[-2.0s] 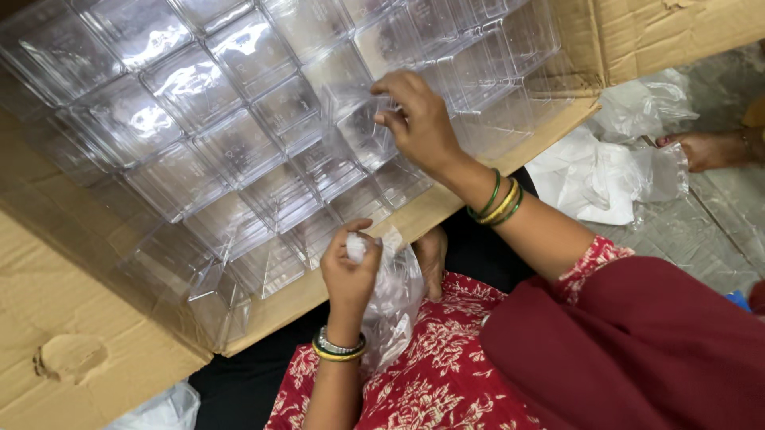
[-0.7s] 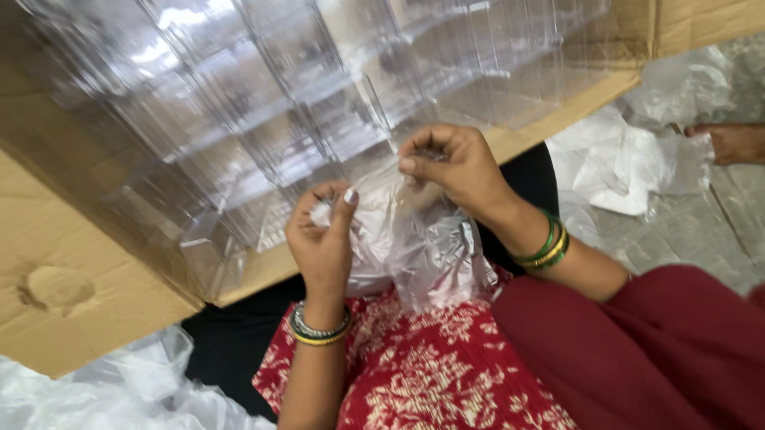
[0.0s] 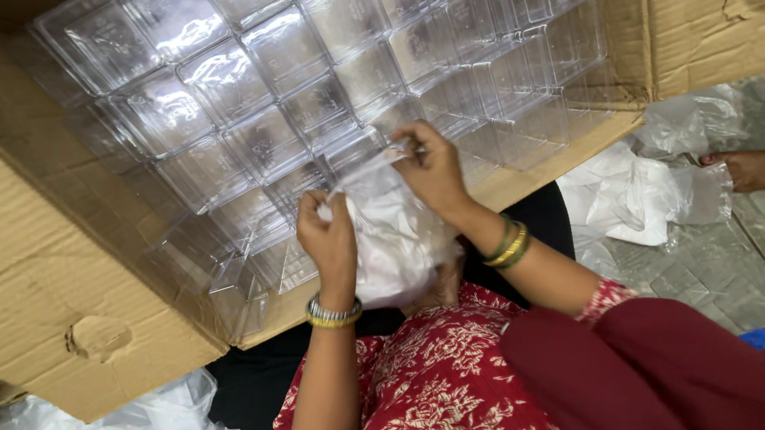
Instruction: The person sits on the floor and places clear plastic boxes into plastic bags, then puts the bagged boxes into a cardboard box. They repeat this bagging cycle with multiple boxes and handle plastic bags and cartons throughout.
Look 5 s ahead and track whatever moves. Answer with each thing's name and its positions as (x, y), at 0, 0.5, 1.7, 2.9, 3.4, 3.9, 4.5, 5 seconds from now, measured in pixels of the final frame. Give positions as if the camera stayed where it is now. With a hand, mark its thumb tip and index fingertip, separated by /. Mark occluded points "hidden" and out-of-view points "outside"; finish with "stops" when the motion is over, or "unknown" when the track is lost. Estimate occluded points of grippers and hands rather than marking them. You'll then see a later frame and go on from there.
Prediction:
bunch of thin plastic bags: (380, 251) (389, 282) (418, 299) (409, 274) (410, 271) (412, 282) (409, 288) (397, 278)
clear plastic bag: (400, 221) (388, 210) (568, 209) hidden hidden hidden hidden hidden
cardboard box flap: (708, 42) (708, 42) hidden hidden hidden hidden (572, 182) (572, 182)
left hand: (341, 201)/(336, 207) (342, 197)/(333, 178) (414, 252)/(399, 223) (373, 225)/(362, 211) (368, 223)/(360, 208) (362, 233)/(353, 218) (333, 250)/(345, 216) (370, 252)/(343, 222)
right hand: (390, 161)/(392, 140) (396, 161)/(388, 152) (609, 170)/(599, 172) (406, 61)/(413, 62) unknown

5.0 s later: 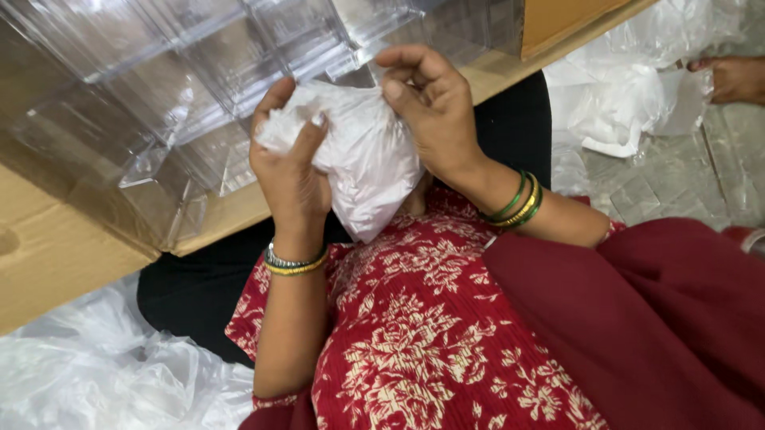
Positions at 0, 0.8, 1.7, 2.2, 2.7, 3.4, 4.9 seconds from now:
bunch of thin plastic bags: (359, 155) (374, 192) (371, 179) (366, 173) stops
clear plastic bag: hidden (399, 158) (374, 104) (387, 104) (509, 134) hidden hidden
cardboard box flap: (574, 18) (574, 18) (574, 18) (574, 18) (574, 18) outside outside
left hand: (326, 123)/(292, 85) (361, 139)/(350, 130) (332, 80)/(325, 86) (338, 98)/(348, 103) (354, 101)/(354, 104) (329, 93)/(343, 88) (340, 104)/(338, 102)
right hand: (382, 88)/(379, 59) (395, 114)/(386, 97) (396, 46)/(388, 32) (413, 50)/(382, 54) (555, 81)/(548, 70) (520, 3)/outside outside

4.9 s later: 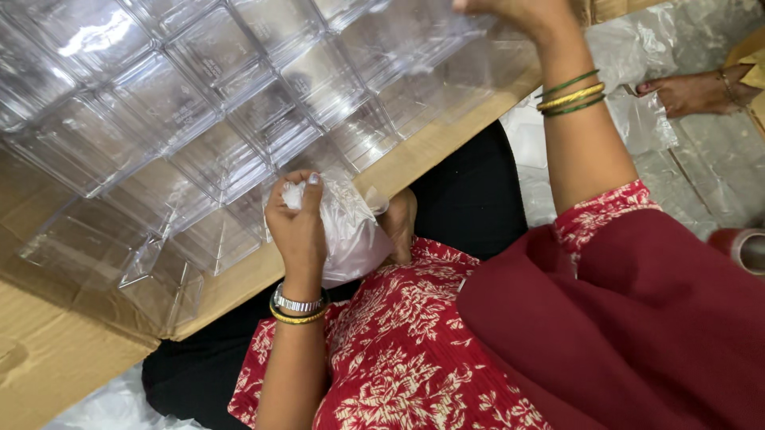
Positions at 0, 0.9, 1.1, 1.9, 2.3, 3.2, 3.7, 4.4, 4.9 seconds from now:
bunch of thin plastic bags: (347, 233) (355, 249) (343, 255) (341, 219) (349, 232) (373, 258) (374, 212) (381, 201) (381, 229)
clear plastic bag: hidden hidden (373, 224) (320, 164) (320, 173) (473, 214) (600, 91) hidden hidden
cardboard box flap: (633, 6) outside stops
left hand: (315, 179)/(314, 178) (322, 201)/(298, 191) (311, 211)/(296, 206) (260, 154)/(267, 169) (259, 160)/(260, 145) (357, 190)/(355, 189) (318, 167)/(319, 147) (346, 171)/(329, 160) (342, 177)/(329, 168)
right hand: (455, 12)/(470, 1) (335, 190)/(337, 175) (356, 168)/(356, 164) (308, 99)/(287, 65) (326, 118)/(299, 101) (485, 157)/(465, 163) (648, 76)/(654, 79) (621, 30)/(657, 25) (402, 146)/(409, 138)

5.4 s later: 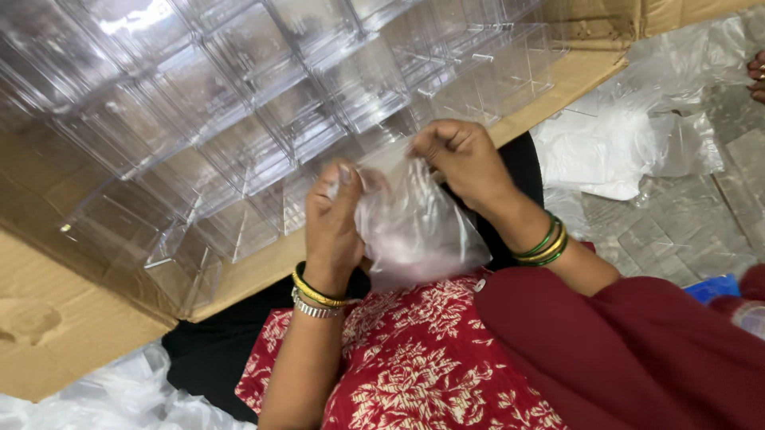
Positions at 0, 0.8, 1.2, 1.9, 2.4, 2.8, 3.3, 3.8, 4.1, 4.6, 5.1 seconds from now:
bunch of thin plastic bags: (394, 239) (385, 206) (389, 232) (409, 220) (408, 213) (415, 217) (394, 243) (393, 250) (402, 258) (410, 247) (419, 228)
clear plastic bag: (421, 215) (386, 143) (405, 195) (582, 150) hidden hidden hidden hidden hidden hidden hidden
clear plastic bag: hidden hidden hidden hidden hidden hidden hidden hidden (421, 228) (445, 175) (377, 119)
left hand: (347, 172)/(363, 188) (324, 113)/(335, 110) (359, 160)/(367, 153) (387, 176)/(371, 157) (333, 153)/(355, 130) (342, 160)/(377, 133) (372, 191)/(354, 168) (377, 208)/(365, 200) (397, 197)/(387, 194) (415, 149)/(411, 163) (395, 153)/(394, 147)
right hand: (421, 140)/(415, 141) (404, 77)/(394, 63) (436, 127)/(402, 117) (622, 138)/(595, 129) (657, 87)/(692, 89) (472, 190)/(479, 157) (404, 180)/(400, 174) (424, 180)/(414, 177) (451, 165)/(443, 172) (487, 105)/(492, 74) (449, 129)/(430, 110)

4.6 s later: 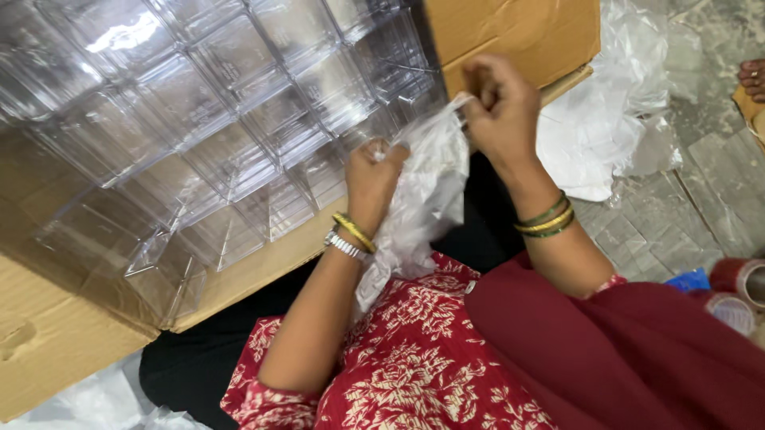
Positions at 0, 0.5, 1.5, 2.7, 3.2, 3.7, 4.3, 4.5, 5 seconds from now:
bunch of thin plastic bags: (397, 245) (405, 228) (395, 246) (372, 239) (379, 229) (380, 234) (359, 262) (362, 253) (355, 260)
clear plastic bag: (428, 173) (361, 121) (346, 172) (602, 109) hidden hidden hidden hidden hidden
clear plastic box: hidden hidden hidden hidden outside (337, 100) (366, 143) stops
left hand: (399, 149)/(395, 163) (379, 155)/(378, 150) (346, 172)/(341, 157) (384, 181)/(378, 165) (375, 173)/(376, 157) (376, 182)/(375, 171) (326, 210)/(315, 196) (323, 216)/(307, 199) (319, 212)/(316, 224)
right hand: (465, 104)/(468, 75) (430, 127)/(411, 109) (419, 144)/(404, 126) (612, 73)/(617, 54) outside (318, 136)/(324, 60) (343, 219)/(335, 200) (363, 186)/(355, 180) (351, 223)/(346, 187)

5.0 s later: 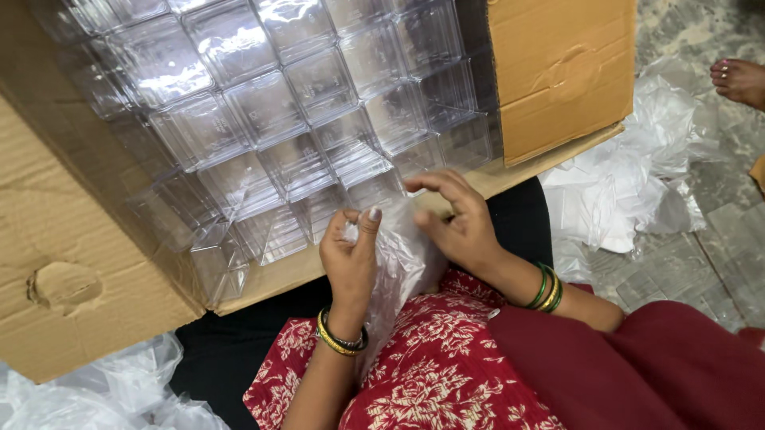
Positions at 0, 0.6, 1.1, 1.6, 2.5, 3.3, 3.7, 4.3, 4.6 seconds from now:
bunch of thin plastic bags: (400, 263) (401, 266) (396, 282) (388, 282) (383, 258) (389, 274) (392, 266) (398, 259) (397, 258)
clear plastic bag: hidden hidden (400, 282) (402, 275) (386, 212) (509, 250) hidden hidden hidden
left hand: (374, 214)/(369, 225) (376, 213)/(373, 217) (363, 225)/(366, 229) (352, 226)/(361, 229) (342, 191)/(342, 187) (375, 203)/(378, 207) (378, 199)/(376, 204) (383, 191)/(378, 198) (382, 192)/(378, 198)
right hand: (412, 221)/(409, 190) (411, 224)/(406, 197) (414, 213)/(416, 221) (435, 188)/(436, 209) (399, 169)/(387, 155) (519, 218)/(508, 215) (598, 178)/(634, 173) (546, 163)/(594, 124) (578, 146)/(620, 119)

